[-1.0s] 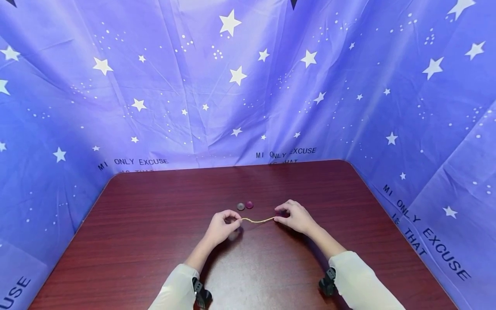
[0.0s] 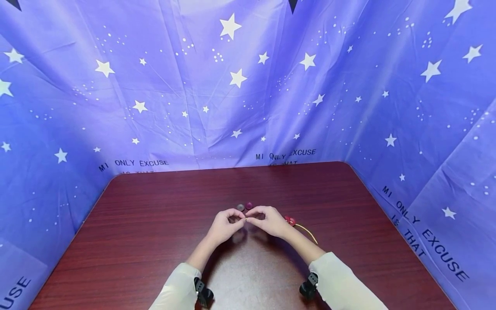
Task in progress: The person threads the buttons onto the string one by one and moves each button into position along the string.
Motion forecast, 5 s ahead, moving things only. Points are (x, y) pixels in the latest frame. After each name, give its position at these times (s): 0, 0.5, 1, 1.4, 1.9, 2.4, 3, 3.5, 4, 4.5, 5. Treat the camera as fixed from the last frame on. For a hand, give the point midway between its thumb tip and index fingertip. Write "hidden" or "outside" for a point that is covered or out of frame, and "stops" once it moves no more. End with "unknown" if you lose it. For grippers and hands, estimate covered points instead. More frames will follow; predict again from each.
gray-brown button: (240, 208) (240, 208) (240, 208) (240, 208) (240, 207) (240, 206) (238, 207) (233, 204) (231, 204) (232, 206) (235, 208)
left hand: (247, 222) (248, 224) (246, 220) (241, 211) (243, 209) (245, 208) (243, 209) (238, 207) (235, 206) (237, 208) (239, 211)

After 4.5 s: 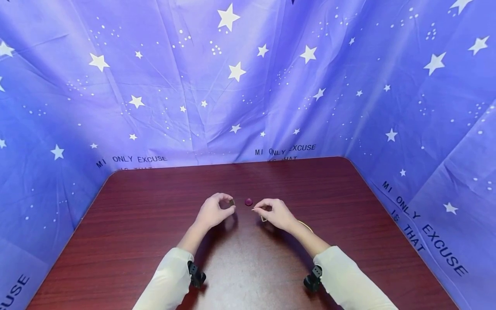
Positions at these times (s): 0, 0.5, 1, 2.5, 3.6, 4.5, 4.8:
gray-brown button: (232, 202) (235, 205) (237, 207) (244, 209) stops
left hand: (236, 205) (238, 208) (240, 210) (248, 212) stops

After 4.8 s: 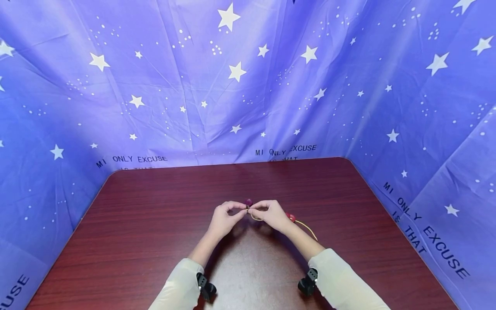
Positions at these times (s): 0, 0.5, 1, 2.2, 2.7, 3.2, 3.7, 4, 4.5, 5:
yellow string: (298, 221) (298, 221) (299, 221) (248, 213) (252, 213) (257, 214) (262, 214) (264, 215) (266, 215) (268, 215)
gray-brown button: (248, 209) (248, 209) (248, 210) (252, 212) (257, 212) (264, 213) (269, 213) (271, 213) (274, 214) (276, 214)
left hand: (249, 211) (249, 211) (248, 212) (245, 215) (243, 215) (242, 217) (242, 219) stops
right hand: (252, 212) (252, 212) (251, 214) (253, 215) (259, 215) (266, 216) (271, 216) (272, 217) (276, 217) (278, 217)

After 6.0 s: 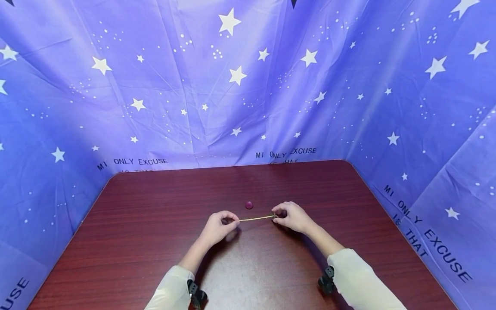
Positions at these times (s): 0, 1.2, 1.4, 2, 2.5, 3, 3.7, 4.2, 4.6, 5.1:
yellow string: (267, 217) (263, 220) (263, 221) (258, 223) (299, 225) stops
left hand: (242, 224) (243, 223) (244, 222) (247, 221) (249, 220) (249, 220) (246, 214) (249, 208) (252, 207) (254, 207)
right hand: (277, 217) (274, 220) (271, 217) (255, 216) (251, 220) (251, 219) (255, 217) (258, 215) (259, 213) (260, 212)

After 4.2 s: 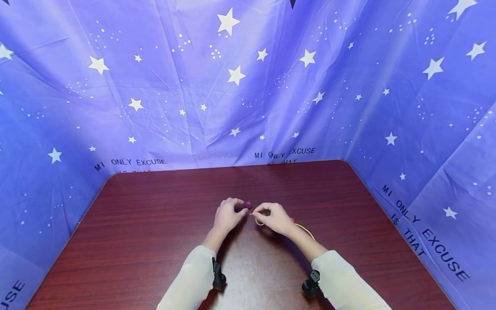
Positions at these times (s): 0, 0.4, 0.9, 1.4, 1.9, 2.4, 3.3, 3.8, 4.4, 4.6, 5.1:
yellow string: (299, 226) (299, 226) (301, 227) (262, 223) (263, 224) (262, 224) (301, 227) stops

